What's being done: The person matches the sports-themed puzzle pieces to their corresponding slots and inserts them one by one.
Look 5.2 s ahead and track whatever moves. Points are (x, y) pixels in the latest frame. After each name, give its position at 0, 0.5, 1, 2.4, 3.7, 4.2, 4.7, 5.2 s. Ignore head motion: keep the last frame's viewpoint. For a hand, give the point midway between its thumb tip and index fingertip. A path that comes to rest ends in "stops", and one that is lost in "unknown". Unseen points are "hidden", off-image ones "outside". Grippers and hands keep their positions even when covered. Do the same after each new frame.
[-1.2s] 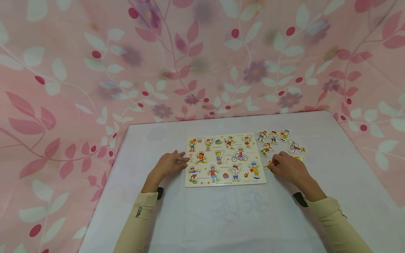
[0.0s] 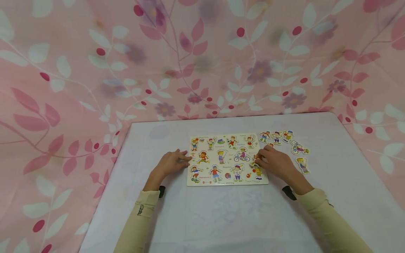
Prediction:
running child puzzle piece: (256, 162) (240, 157) (225, 154) (202, 157) stops
right hand: (257, 163) (240, 159) (225, 155) (201, 158) (210, 158) (229, 160) (248, 159) (271, 160)

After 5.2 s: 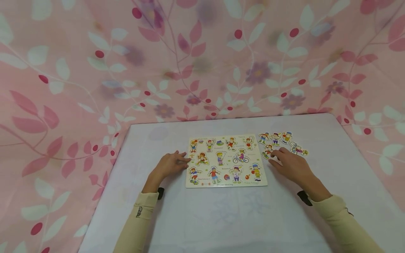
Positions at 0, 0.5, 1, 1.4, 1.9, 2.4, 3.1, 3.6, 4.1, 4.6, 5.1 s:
blond child in purple puzzle piece: (301, 166) (301, 166) (301, 166) (301, 165) (301, 164) (290, 162) (253, 157) (235, 155) (224, 158) (221, 158) (221, 159)
right hand: (270, 161) (290, 164) (302, 170) (303, 170) (303, 169) (290, 165) (251, 159) (234, 157) (224, 159) stops

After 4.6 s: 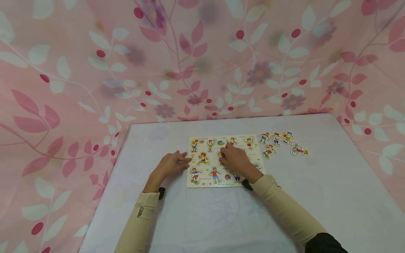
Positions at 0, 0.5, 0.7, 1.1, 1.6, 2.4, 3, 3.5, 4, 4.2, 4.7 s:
cyclist puzzle piece: (299, 149) (299, 149) (299, 149) (299, 149) (299, 149) (299, 149) (299, 149) (298, 149) (292, 151) (288, 151) (271, 154)
right hand: (221, 160) (221, 159) (225, 158) (236, 156) (260, 152) (290, 151) (299, 151) (300, 152) (293, 152) (288, 152) (271, 156)

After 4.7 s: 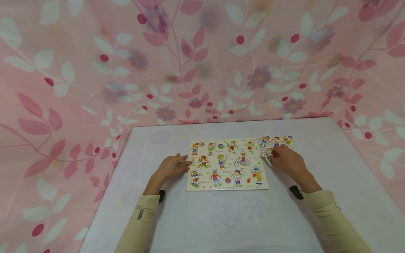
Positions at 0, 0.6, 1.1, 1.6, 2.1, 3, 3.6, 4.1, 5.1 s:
cyclist puzzle piece: (270, 157) (250, 165) (233, 168) (215, 173) (200, 177) (196, 178) (196, 178) (199, 174) (239, 160)
right hand: (271, 159) (251, 165) (234, 169) (215, 173) (201, 177) (195, 176) (195, 177) (199, 174) (239, 160)

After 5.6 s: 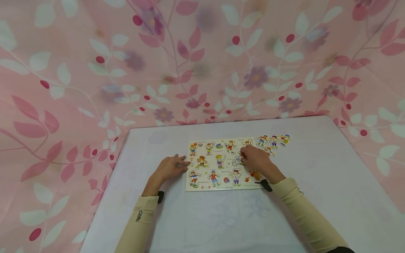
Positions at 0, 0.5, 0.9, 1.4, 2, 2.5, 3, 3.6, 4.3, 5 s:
skateboarder puzzle piece: (269, 151) (269, 151) (269, 151) (269, 151) (269, 151) (269, 151) (267, 153) (268, 152) (240, 161) (213, 175)
right hand: (241, 160) (241, 160) (239, 161) (239, 161) (253, 156) (266, 153) (268, 155) (269, 153) (240, 161) (210, 171)

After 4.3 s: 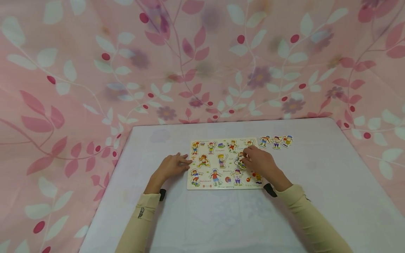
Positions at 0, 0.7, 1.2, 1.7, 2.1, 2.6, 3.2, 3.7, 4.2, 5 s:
skateboarder puzzle piece: (242, 161) (215, 174) (198, 177) stops
right hand: (243, 161) (212, 170) (197, 176) (194, 177) (195, 176) (212, 166) (239, 157) (253, 152) (261, 146) (264, 142)

